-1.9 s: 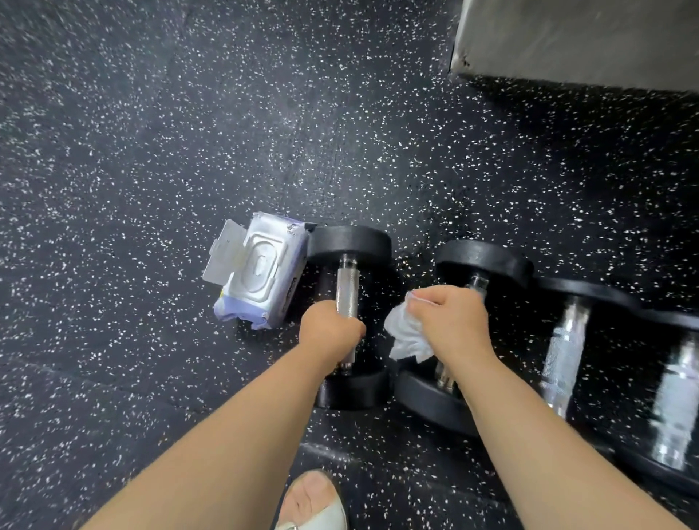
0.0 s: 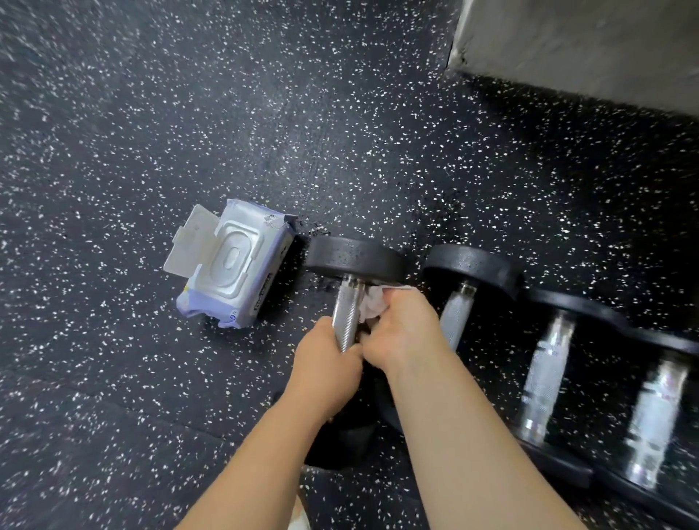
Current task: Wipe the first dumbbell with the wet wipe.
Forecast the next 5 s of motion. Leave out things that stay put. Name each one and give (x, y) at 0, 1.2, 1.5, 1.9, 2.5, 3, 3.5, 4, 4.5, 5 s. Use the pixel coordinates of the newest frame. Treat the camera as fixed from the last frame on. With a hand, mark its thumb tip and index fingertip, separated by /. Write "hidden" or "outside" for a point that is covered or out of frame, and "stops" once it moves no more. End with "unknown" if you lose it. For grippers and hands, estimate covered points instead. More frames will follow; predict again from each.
black dumbbell with chrome handle: (341, 344) (345, 345) (347, 342) (349, 359) (317, 354) (350, 353) (347, 353) (347, 357) (313, 354) (343, 365)
white wet wipe: (374, 302) (379, 292) (382, 297) (394, 325) (373, 329) (391, 313) (388, 307) (404, 315) (379, 315) (385, 312)
left hand: (355, 343)/(349, 341) (383, 347)/(362, 350) (377, 353)/(371, 354) (376, 362)/(373, 365) (345, 326)/(327, 337) (368, 344)/(360, 344) (370, 358)/(361, 347) (377, 352)/(370, 352) (337, 330)/(315, 335) (369, 363)/(359, 357)
right hand: (370, 308)/(376, 294) (378, 292)/(381, 271) (377, 291)/(383, 284) (390, 324)/(394, 318) (366, 329)/(369, 323) (386, 309)/(388, 292) (376, 309)/(376, 290) (399, 330)/(406, 310) (380, 335)/(382, 314) (371, 316)/(379, 299)

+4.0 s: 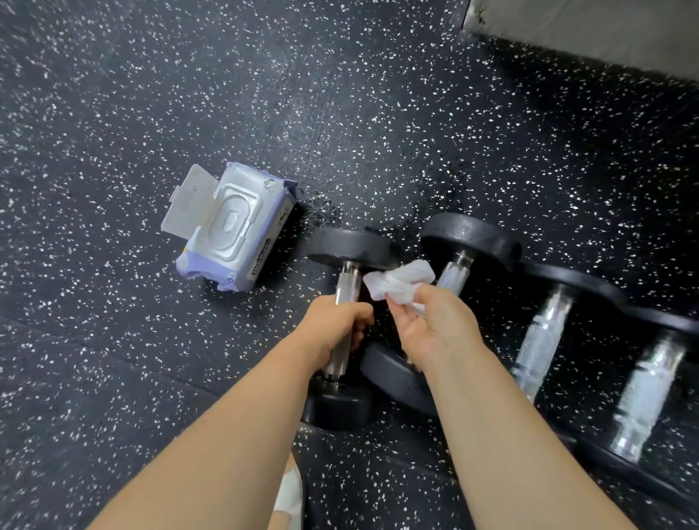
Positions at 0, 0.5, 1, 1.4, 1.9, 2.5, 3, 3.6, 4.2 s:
black dumbbell with chrome handle: (342, 323) (309, 319) (336, 329) (341, 322) (334, 323) (331, 326) (332, 322) (302, 315) (303, 321)
white wet wipe: (399, 283) (374, 282) (380, 280) (387, 274) (412, 251) (398, 231) (396, 242) (333, 226) (330, 259)
left hand: (371, 320)/(364, 319) (333, 297)/(311, 301) (362, 329)/(352, 322) (366, 324)/(357, 314) (358, 327)/(347, 317) (364, 323)/(348, 318) (359, 320)/(345, 319) (325, 323)/(317, 315) (325, 326)/(318, 320)
right hand: (393, 298)/(401, 278) (374, 301)/(377, 282) (366, 283)/(374, 266) (381, 279)/(383, 264) (408, 272)/(396, 256) (393, 261)/(388, 227) (389, 279)/(389, 231) (353, 229)/(320, 219) (360, 259)/(332, 250)

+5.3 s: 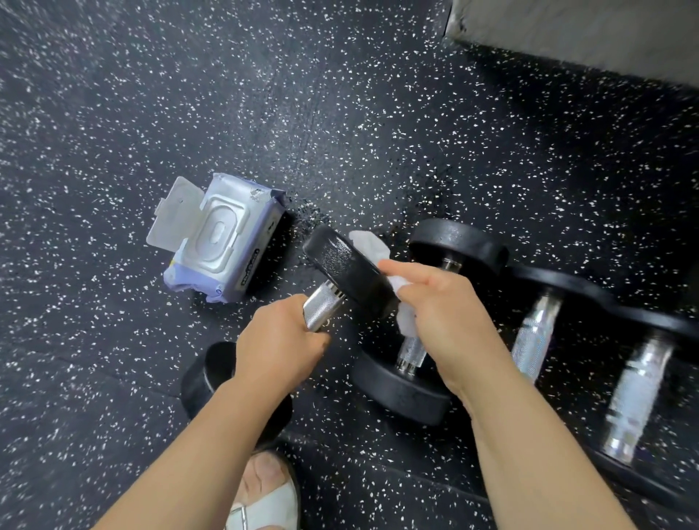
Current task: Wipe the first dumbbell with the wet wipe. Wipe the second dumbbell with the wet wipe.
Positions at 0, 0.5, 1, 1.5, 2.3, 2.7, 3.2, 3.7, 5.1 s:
black dumbbell with chrome handle: (295, 330) (302, 335) (304, 334) (298, 333) (311, 335) (315, 315) (302, 304) (289, 303) (290, 301)
white wet wipe: (384, 268) (377, 260) (379, 260) (382, 282) (397, 275) (396, 294) (444, 336) (477, 343) (420, 307)
left hand: (315, 332)/(307, 327) (323, 335)/(316, 329) (324, 336)/(315, 331) (317, 336)/(307, 333) (325, 336)/(318, 333) (330, 311)/(323, 307) (323, 302)/(312, 305) (335, 305)/(294, 272) (414, 409)/(395, 334)
right hand: (398, 283)/(371, 260) (405, 288)/(370, 263) (384, 274)/(351, 255) (394, 290)/(361, 250) (395, 274)/(387, 281) (423, 283)/(402, 290) (472, 348)/(441, 335) (496, 330)/(477, 301) (429, 313)/(417, 307)

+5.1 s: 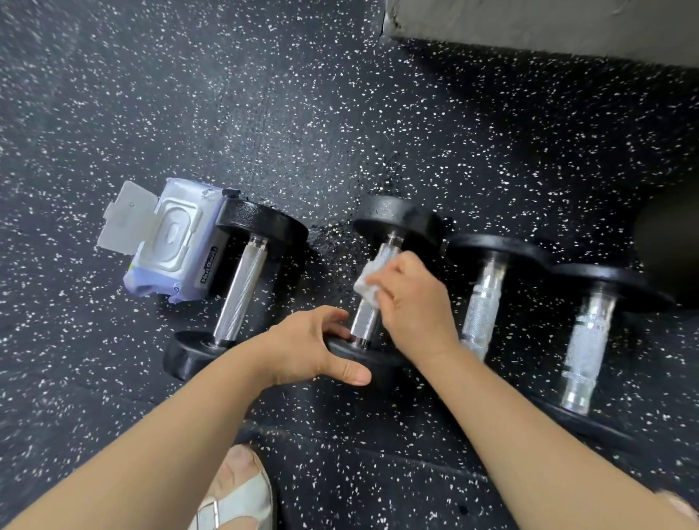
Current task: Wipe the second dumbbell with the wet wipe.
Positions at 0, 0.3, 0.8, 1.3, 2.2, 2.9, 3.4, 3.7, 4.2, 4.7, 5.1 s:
black dumbbell with chrome handle: (376, 292) (374, 288) (371, 287) (372, 289) (371, 289) (369, 287) (342, 277) (345, 281) (381, 312) (345, 302) (347, 302)
white wet wipe: (369, 282) (364, 280) (384, 271) (382, 272) (377, 268) (376, 277) (397, 279) (398, 280) (401, 277) (347, 304) (350, 312)
left hand: (367, 379)/(354, 314) (360, 377)/(353, 316) (356, 377)/(352, 319) (357, 378)/(354, 320) (356, 376)/(353, 319) (344, 378)/(347, 321) (351, 287)/(338, 282) (350, 292)/(347, 288) (385, 321)/(391, 318) (341, 309)/(343, 322) (351, 308)/(349, 322)
right hand: (377, 287)/(367, 283) (378, 297)/(362, 293) (393, 270)/(395, 257) (395, 285)/(389, 298) (381, 266)/(372, 272) (388, 283)/(374, 282) (405, 289)/(395, 283) (399, 297)/(395, 287) (405, 282)/(398, 276) (354, 299)/(351, 302) (363, 321)/(350, 338)

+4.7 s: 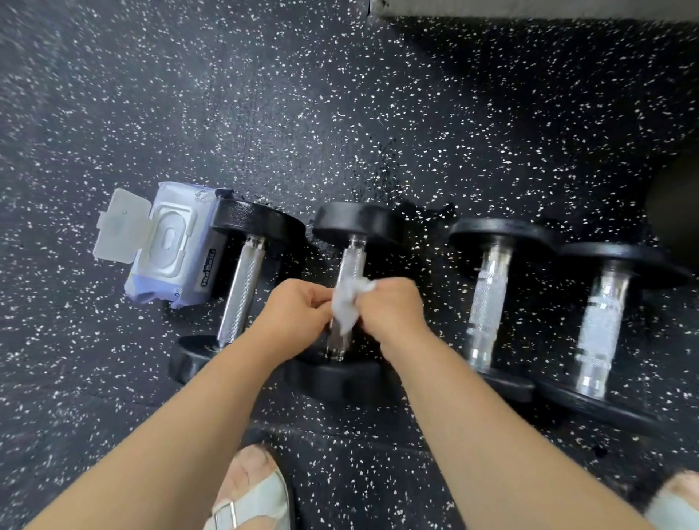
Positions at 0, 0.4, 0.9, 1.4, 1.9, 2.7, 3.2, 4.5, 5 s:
black dumbbell with chrome handle: (347, 298) (349, 298) (347, 297) (348, 296) (392, 305) (352, 295) (358, 298) (362, 297) (375, 304)
white wet wipe: (349, 299) (353, 308) (354, 264) (380, 280) (425, 279) (354, 325) (370, 280) hidden (400, 254)
left hand: (343, 305)/(346, 319) (354, 304)/(352, 318) (343, 300)/(355, 301) (365, 306)/(342, 296) (404, 317)/(397, 317) (354, 312)/(362, 311) (358, 310)/(372, 293) (380, 294)/(361, 294) (401, 308)/(388, 304)
right hand: (357, 295)/(354, 298) (367, 316)/(355, 335) (362, 282)/(356, 291) (405, 293)/(390, 300) (451, 292)/(437, 307) (362, 329)/(349, 347) (376, 269)/(374, 268) unknown

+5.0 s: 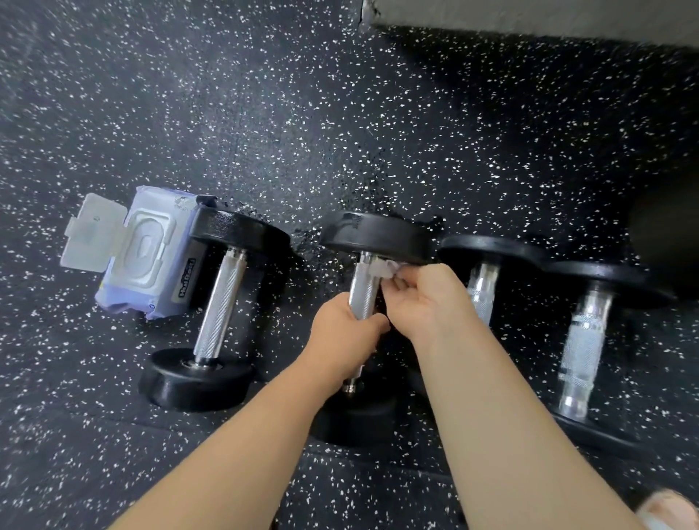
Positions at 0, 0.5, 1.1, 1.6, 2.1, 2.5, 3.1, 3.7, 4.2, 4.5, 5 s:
black dumbbell with chrome handle: (358, 320) (360, 333) (346, 327) (318, 319) (334, 338) (363, 335) (358, 334) (352, 338) (344, 323) (341, 334) (358, 332)
white wet wipe: (384, 269) (387, 283) (395, 288) (373, 299) (367, 298) (399, 288) (392, 283) (401, 302) (390, 306) (377, 290) (386, 278)
left hand: (384, 325)/(371, 320) (394, 344)/(374, 337) (371, 343)/(361, 334) (332, 306)/(315, 295) (357, 323)/(351, 327) (387, 333)/(386, 330) (377, 337)/(368, 326) (378, 322)/(375, 328) (367, 330)/(346, 328) (373, 347)/(357, 339) (384, 353)/(375, 340)
right hand: (389, 274)/(393, 258) (380, 284)/(388, 265) (395, 295)/(388, 281) (372, 311)/(371, 293) (370, 303)/(367, 290) (386, 288)/(389, 273) (385, 287)/(389, 270) (400, 308)/(408, 295) (388, 312)/(391, 297) (368, 300)/(370, 287) (383, 289)/(384, 277)

